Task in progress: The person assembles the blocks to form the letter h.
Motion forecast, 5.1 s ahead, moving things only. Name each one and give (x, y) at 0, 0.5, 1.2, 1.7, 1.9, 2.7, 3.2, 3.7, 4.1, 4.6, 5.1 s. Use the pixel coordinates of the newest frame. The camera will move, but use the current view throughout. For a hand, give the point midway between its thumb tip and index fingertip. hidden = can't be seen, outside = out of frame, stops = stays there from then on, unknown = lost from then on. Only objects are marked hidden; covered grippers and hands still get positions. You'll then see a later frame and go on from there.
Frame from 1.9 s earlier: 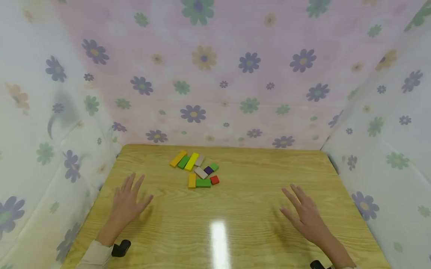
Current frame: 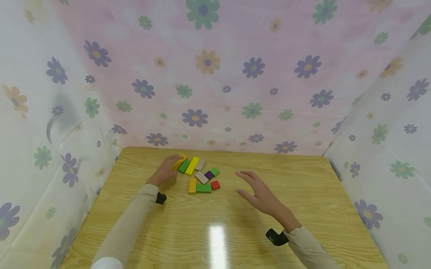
long orange block: (180, 162) (178, 162) (174, 167) (174, 169) (173, 170) (168, 182) (165, 192) (163, 202) (163, 210) (165, 221) (164, 234)
left hand: (182, 166) (179, 168) (178, 169) (179, 169) (178, 170) (173, 182) (171, 192) (171, 203) (171, 210) (173, 221) (173, 232)
right hand: (240, 183) (235, 179) (228, 177) (227, 175) (225, 173) (214, 166) (208, 164) (201, 162) (198, 161) (194, 163) (191, 164)

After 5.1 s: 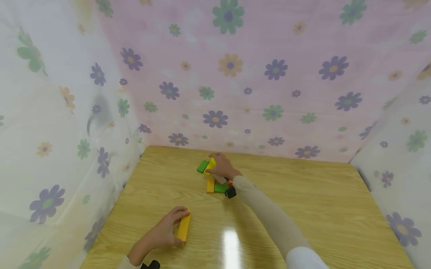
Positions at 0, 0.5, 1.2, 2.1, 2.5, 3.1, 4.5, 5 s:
long yellow block: (210, 166) (209, 168) (209, 167) (211, 161) (212, 162) (211, 164) (196, 179) (193, 188)
left hand: (191, 228) (190, 238) (191, 237) (190, 233) (187, 233) stops
right hand: (210, 164) (209, 167) (211, 166) (213, 161) (213, 162) (212, 165) (197, 181) (192, 190)

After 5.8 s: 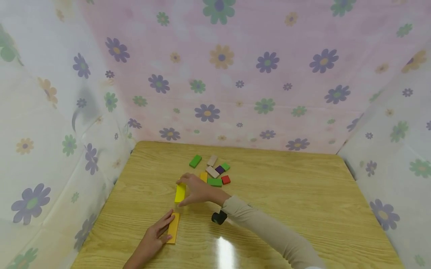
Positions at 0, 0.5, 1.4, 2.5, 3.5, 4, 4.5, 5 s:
right hand: (180, 195) (179, 201) (178, 204) (178, 203) (179, 202) (183, 196) (186, 186) (188, 178)

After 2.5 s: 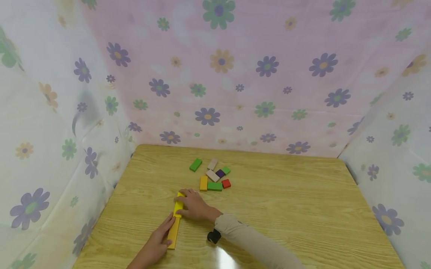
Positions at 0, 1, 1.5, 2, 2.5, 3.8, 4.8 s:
right hand: (178, 207) (178, 206) (183, 200) (186, 189) (188, 181) (194, 166) (193, 166)

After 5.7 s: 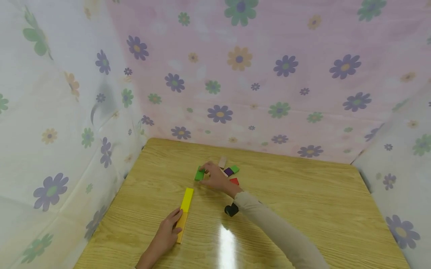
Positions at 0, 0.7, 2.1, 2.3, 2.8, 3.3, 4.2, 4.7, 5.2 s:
green rectangular block: (199, 175) (193, 182) stops
green rectangular block: (225, 184) (225, 184) (225, 184) (225, 184) (225, 184) (225, 184) (225, 184) (224, 186) (228, 194)
right hand: (202, 177) (196, 183) (194, 186) (196, 185) (206, 179) (211, 179) (216, 184) (223, 187) (224, 196)

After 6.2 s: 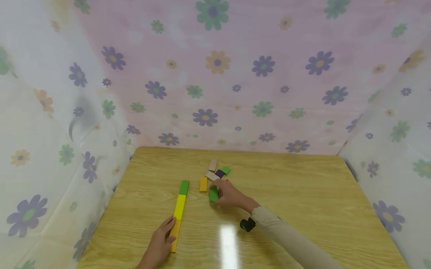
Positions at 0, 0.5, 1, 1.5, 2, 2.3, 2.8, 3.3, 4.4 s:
green rectangular block: (213, 194) (207, 184) (201, 180) (194, 176) (190, 174) (188, 173) stops
right hand: (215, 195) (208, 186) (202, 181) (195, 178) (191, 175) (189, 173) (188, 174) (187, 176) (200, 174)

